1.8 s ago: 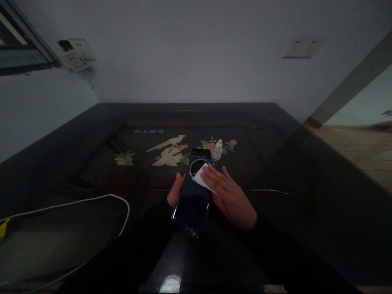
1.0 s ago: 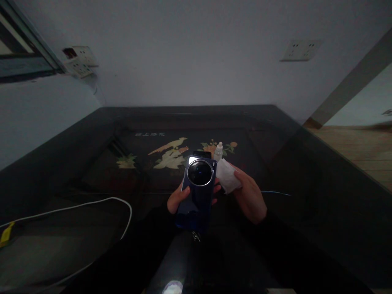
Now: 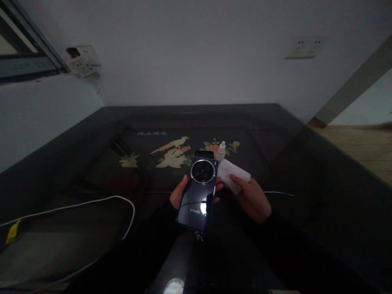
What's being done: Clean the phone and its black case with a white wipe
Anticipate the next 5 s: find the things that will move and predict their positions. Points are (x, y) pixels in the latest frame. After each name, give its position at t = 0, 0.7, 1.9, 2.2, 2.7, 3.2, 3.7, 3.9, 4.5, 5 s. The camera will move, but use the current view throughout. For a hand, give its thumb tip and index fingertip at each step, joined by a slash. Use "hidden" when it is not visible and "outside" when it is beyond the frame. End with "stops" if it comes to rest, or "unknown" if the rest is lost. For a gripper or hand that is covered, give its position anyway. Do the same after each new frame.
blue smartphone with charm: (198, 194) (183, 180) (206, 182) (220, 186) (219, 193) (217, 186) (215, 184) (215, 184) (209, 188) (207, 187)
black phone case: (204, 154) (204, 154) (204, 154) (203, 157) (202, 159) (188, 175) (193, 178) (194, 178) (207, 188) (207, 188)
white wipe: (232, 175) (230, 172) (248, 178) stops
left hand: (188, 173)/(214, 176) (173, 163)/(196, 162) unknown
right hand: (229, 174)/(227, 169) (240, 179)/(224, 165) (200, 184)/(206, 160) (217, 182)/(222, 157) (221, 171)/(214, 164) (219, 177)/(222, 158) (215, 182)/(224, 156) (216, 181)/(224, 156) (210, 185)/(217, 158) (207, 186)/(220, 161)

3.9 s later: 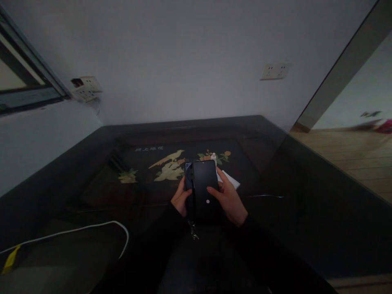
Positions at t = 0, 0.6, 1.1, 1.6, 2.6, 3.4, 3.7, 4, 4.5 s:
blue smartphone with charm: (207, 190) (202, 195) (201, 195) (188, 187) (190, 188) (203, 201) (203, 201) (194, 192) (195, 186)
black phone case: (189, 187) (201, 195) (201, 196) (188, 188) (190, 188) (203, 202) (203, 201) (194, 193) (195, 187)
left hand: (193, 189)/(188, 175) (199, 191)/(190, 178) (199, 190)/(190, 177) (186, 182)/(182, 171) (187, 182)/(182, 170) (203, 195)/(199, 180) (203, 194)/(199, 180) (191, 183)/(183, 172) (189, 181)/(186, 172)
right hand: (207, 187)/(213, 166) (203, 192)/(208, 168) (201, 193)/(211, 170) (201, 204)/(195, 184) (198, 201)/(198, 206) (216, 180)/(210, 178) (215, 179)/(210, 174) (210, 182)/(211, 170) (202, 195)/(204, 179)

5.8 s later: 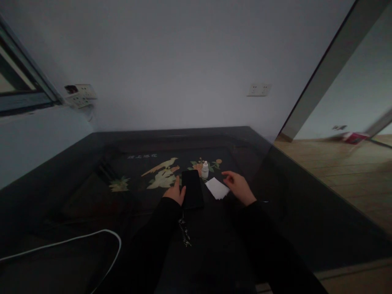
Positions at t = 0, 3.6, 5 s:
white wipe: (217, 189) (206, 192) (207, 180)
left hand: (184, 186)/(177, 178) (167, 187)/(169, 184) (180, 190)/(181, 181)
right hand: (220, 181)/(221, 176) (207, 183)/(203, 179) (204, 190)/(199, 182)

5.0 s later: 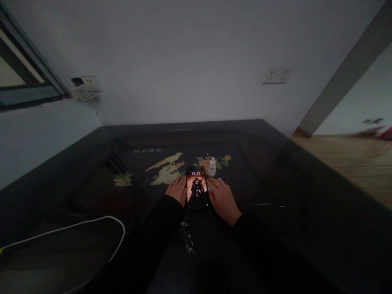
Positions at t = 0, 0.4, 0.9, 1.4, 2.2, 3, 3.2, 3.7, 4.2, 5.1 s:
blue smartphone with charm: (197, 187) (197, 187) (197, 187) (197, 187) hidden (202, 186) (208, 189) (215, 193) (213, 197) (213, 198)
black phone case: (197, 188) (197, 188) (197, 188) (197, 188) hidden (202, 186) (208, 190) (214, 194) (213, 198) (213, 199)
right hand: (211, 190)/(205, 181) (211, 191)/(206, 181) (211, 191)/(205, 181) (212, 190)/(206, 184) (213, 189)/(205, 184) (223, 184)/(219, 184) (228, 181)/(224, 182) (232, 180)/(229, 181) (230, 182)/(227, 185) (230, 183)/(226, 184)

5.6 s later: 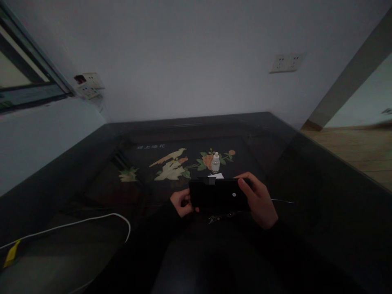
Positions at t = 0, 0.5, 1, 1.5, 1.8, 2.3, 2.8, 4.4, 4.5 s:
blue smartphone with charm: (219, 194) (221, 197) (219, 198) (218, 199) (218, 199) (218, 200) (219, 201) (211, 194) (210, 194)
left hand: (192, 207)/(198, 201) (195, 211)/(194, 209) (189, 194)/(194, 183) (190, 198)/(195, 191) (188, 201)/(195, 192) (189, 202)/(195, 195) (189, 203)/(195, 197) (190, 212)/(187, 175) (190, 211)/(187, 175)

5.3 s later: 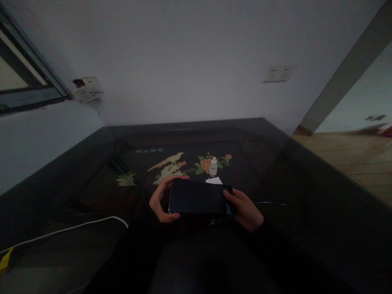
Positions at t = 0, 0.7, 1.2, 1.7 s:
blue smartphone with charm: (197, 198) (191, 188) (182, 188) (175, 187)
black phone case: (228, 198) (213, 193) (205, 187) (203, 183)
left hand: (180, 215)/(180, 178) (188, 191)/(171, 172) unknown
right hand: (221, 191)/(220, 191) (220, 194)/(221, 187) (214, 194)/(217, 179) (201, 197)/(209, 185)

